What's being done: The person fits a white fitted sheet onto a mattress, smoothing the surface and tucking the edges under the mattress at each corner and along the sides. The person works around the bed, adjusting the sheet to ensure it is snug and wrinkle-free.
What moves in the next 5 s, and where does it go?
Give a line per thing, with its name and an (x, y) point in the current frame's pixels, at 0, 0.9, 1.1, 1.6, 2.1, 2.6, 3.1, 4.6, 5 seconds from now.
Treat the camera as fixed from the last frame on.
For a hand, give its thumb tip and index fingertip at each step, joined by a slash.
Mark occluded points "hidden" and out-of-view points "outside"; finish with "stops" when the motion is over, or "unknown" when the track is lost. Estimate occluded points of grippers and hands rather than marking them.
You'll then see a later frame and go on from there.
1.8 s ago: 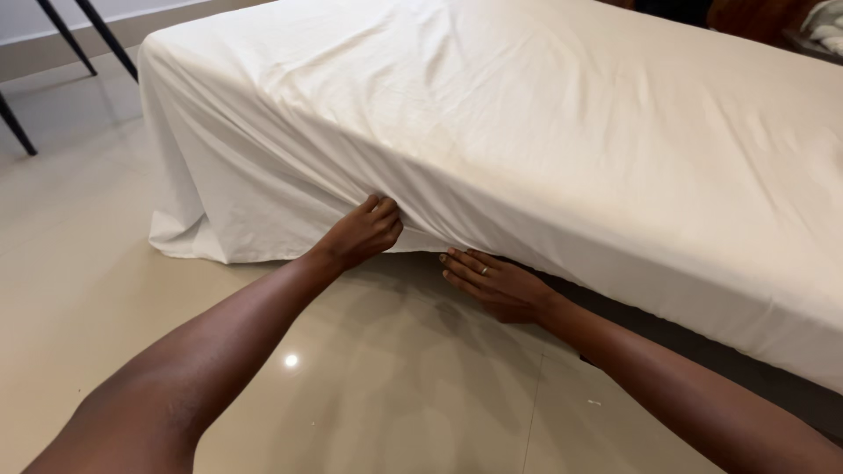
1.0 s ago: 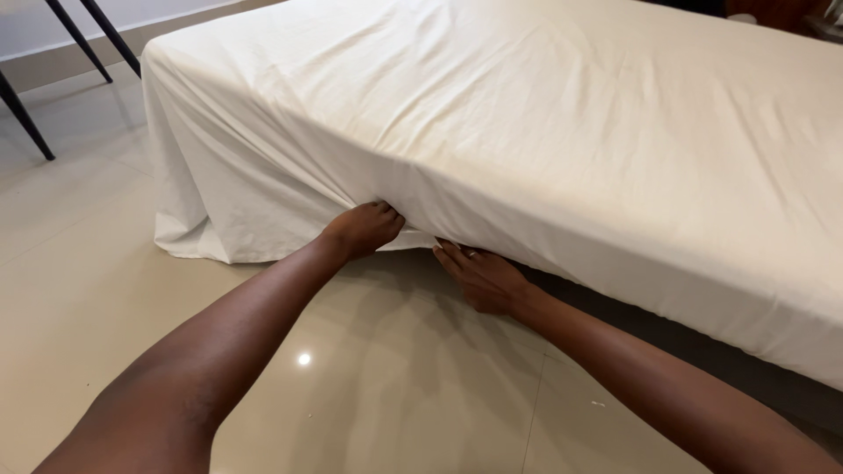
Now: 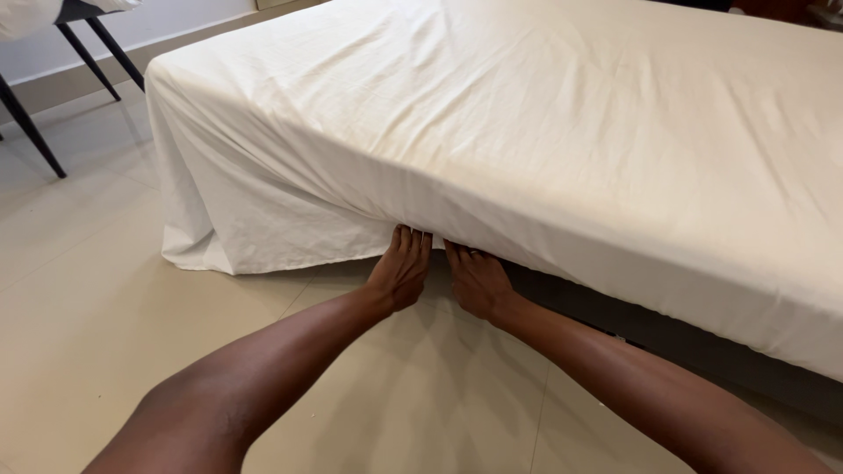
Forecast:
white bed sheet: (527, 121) (499, 130) (508, 137) (517, 133) (513, 123) (535, 132) (540, 134) (522, 156) (522, 162)
left hand: (417, 275)/(420, 231) (428, 256)/(417, 228) (421, 256)/(412, 241) (406, 246)/(406, 238) (419, 245)/(410, 222) (403, 247)/(407, 232) (394, 253)/(386, 239) (406, 277)/(413, 247) (412, 274)/(421, 256)
right hand: (461, 284)/(450, 236) (457, 282)/(446, 236) (457, 283)/(448, 238) (450, 272)/(447, 226) (430, 258)/(433, 216) (437, 291)/(436, 242) (474, 294)/(477, 256) (487, 302)/(487, 264) (490, 312)/(489, 273)

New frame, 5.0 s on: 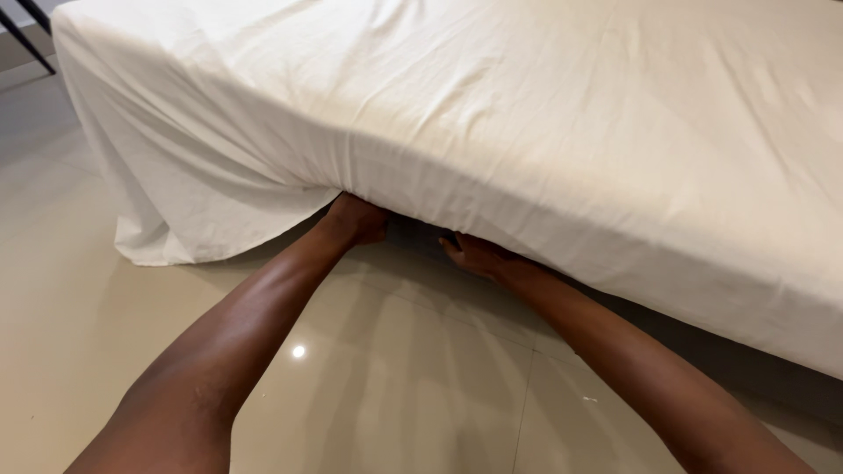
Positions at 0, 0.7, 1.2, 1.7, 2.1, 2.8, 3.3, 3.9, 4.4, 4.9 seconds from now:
white bed sheet: (487, 92) (509, 98) (545, 84) (579, 59) (592, 90) (602, 109) (607, 120) (643, 143) (686, 173) (725, 217)
left hand: (378, 223)/(386, 204) (403, 219)/(403, 188) (392, 222)/(400, 184) (464, 126)/(462, 115) (472, 98)/(469, 72) unknown
right hand: (459, 255)/(457, 216) (458, 264)/(464, 222) (457, 289)/(449, 239) (532, 130)/(544, 79) outside unknown

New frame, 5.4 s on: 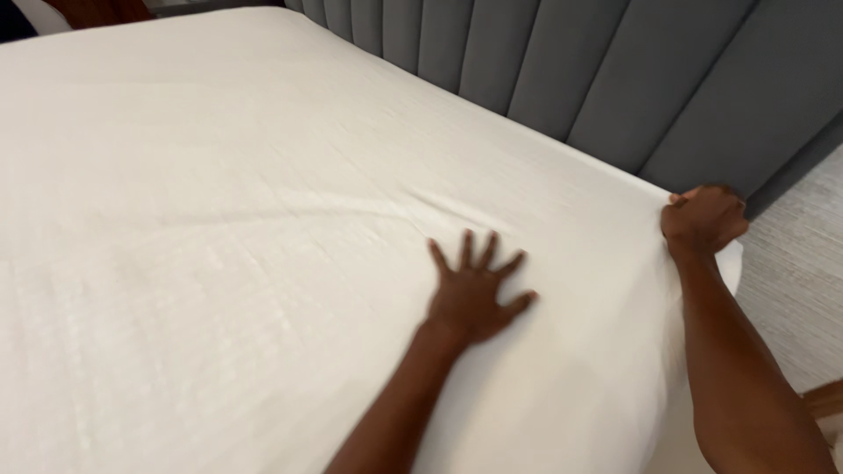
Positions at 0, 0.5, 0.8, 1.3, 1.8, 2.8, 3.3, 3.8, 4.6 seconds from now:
white bed sheet: (263, 217) (319, 170) (339, 171) (306, 185) (291, 199) (191, 193) outside outside hidden
left hand: (535, 297)/(519, 250) (474, 230)/(445, 185) (529, 284)/(522, 232) (518, 285)/(519, 282) (478, 282)/(484, 273) (427, 266)/(426, 246) (151, 410)/(146, 336) outside unknown
right hand: (674, 188)/(695, 182) (817, 266)/outside (806, 260)/outside (523, 242)/(536, 213) (688, 277)/(706, 270) (630, 245)/(651, 232) (338, 329)/(371, 285) (83, 337)/(130, 278) outside

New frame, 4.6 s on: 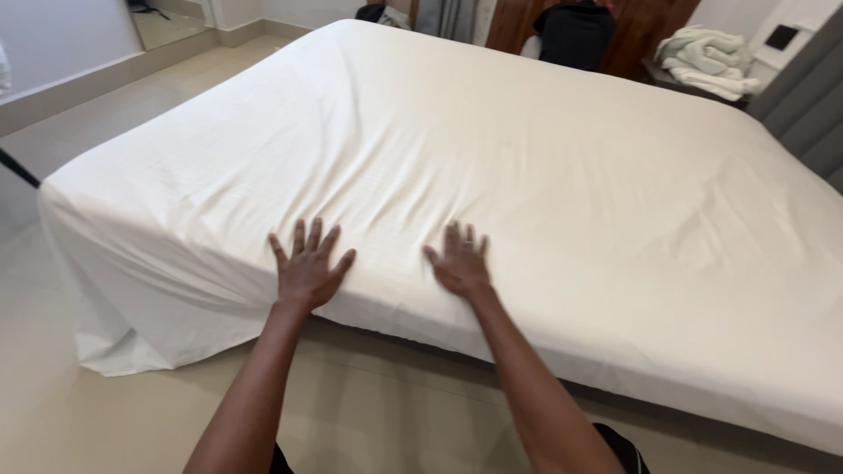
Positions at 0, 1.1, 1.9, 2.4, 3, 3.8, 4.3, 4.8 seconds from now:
white bed sheet: (448, 191) (478, 159) (431, 164) (465, 197) (477, 195) (481, 173) (438, 139) (390, 138)
left hand: (353, 254)/(336, 226) (263, 211)/(236, 193) (263, 214)/(232, 197) (198, 190)/(164, 175) (195, 197)/(168, 174) (125, 178)/(107, 178) (82, 186)/(69, 193) (79, 185)/(74, 192)
right hand: (424, 248)/(449, 222) (551, 176)/(580, 168) (301, 219)/(304, 190) (412, 224)/(411, 208) (449, 275)/(452, 256) (504, 217)/(531, 201) (335, 151)/(363, 127) (203, 145)/(220, 113)

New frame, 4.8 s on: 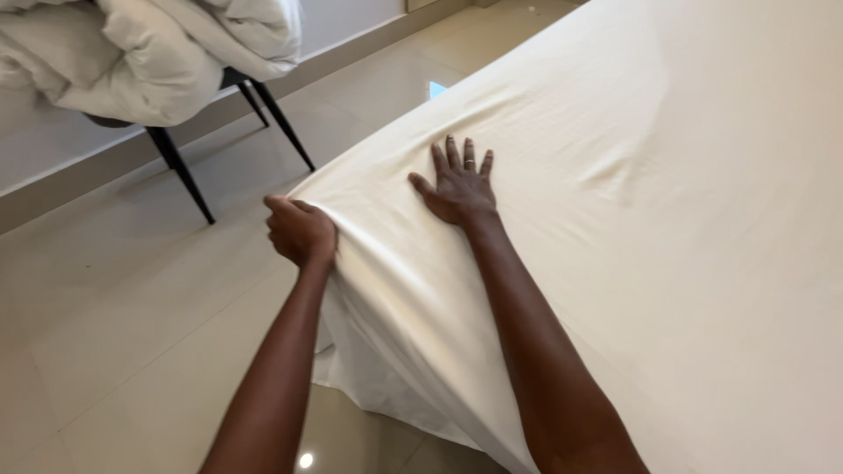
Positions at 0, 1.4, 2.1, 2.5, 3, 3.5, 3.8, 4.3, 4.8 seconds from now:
white bed sheet: (632, 211) (621, 229) (585, 231) (631, 213) (675, 186) (677, 210) (659, 230) (642, 233) (631, 228)
left hand: (294, 203)/(290, 207) (345, 172)/(363, 185) (397, 164)/(384, 143) (404, 166)/(386, 154) (415, 153)/(384, 161) (402, 156)/(385, 170) (396, 145)/(385, 166) (402, 163)/(385, 169) (440, 177)/(442, 133)
right hand: (405, 181)/(431, 146) (397, 169)/(411, 144) (419, 180)/(428, 164) (420, 168)/(439, 142) (418, 169)/(439, 138) (411, 167)/(435, 138) (415, 168)/(444, 143) (447, 207)/(480, 179) (443, 256)/(471, 196)

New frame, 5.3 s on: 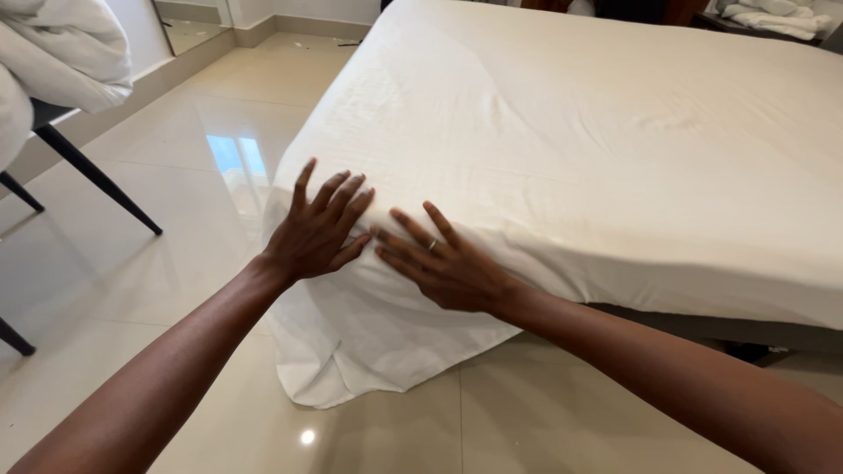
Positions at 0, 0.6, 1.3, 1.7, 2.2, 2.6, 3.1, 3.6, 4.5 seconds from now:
white bed sheet: (547, 145) (520, 144) (538, 152) (532, 151) (518, 142) (535, 143) (534, 141) (537, 141) (532, 158)
left hand: (370, 236)/(367, 189) (318, 298)/(360, 279) (345, 303)/(391, 292) (348, 311)/(394, 291) (359, 302)/(350, 296) (318, 247)/(315, 266) (291, 270)/(261, 303) (271, 268)/(250, 291) (292, 279)/(292, 301)
right hand: (409, 271)/(377, 245) (426, 319)/(400, 301) (499, 320)/(466, 305) (504, 328)/(461, 306) (522, 361)/(503, 342) (542, 370)/(528, 357) (486, 339)/(467, 336) (473, 346)/(456, 341) (483, 334)/(469, 296)

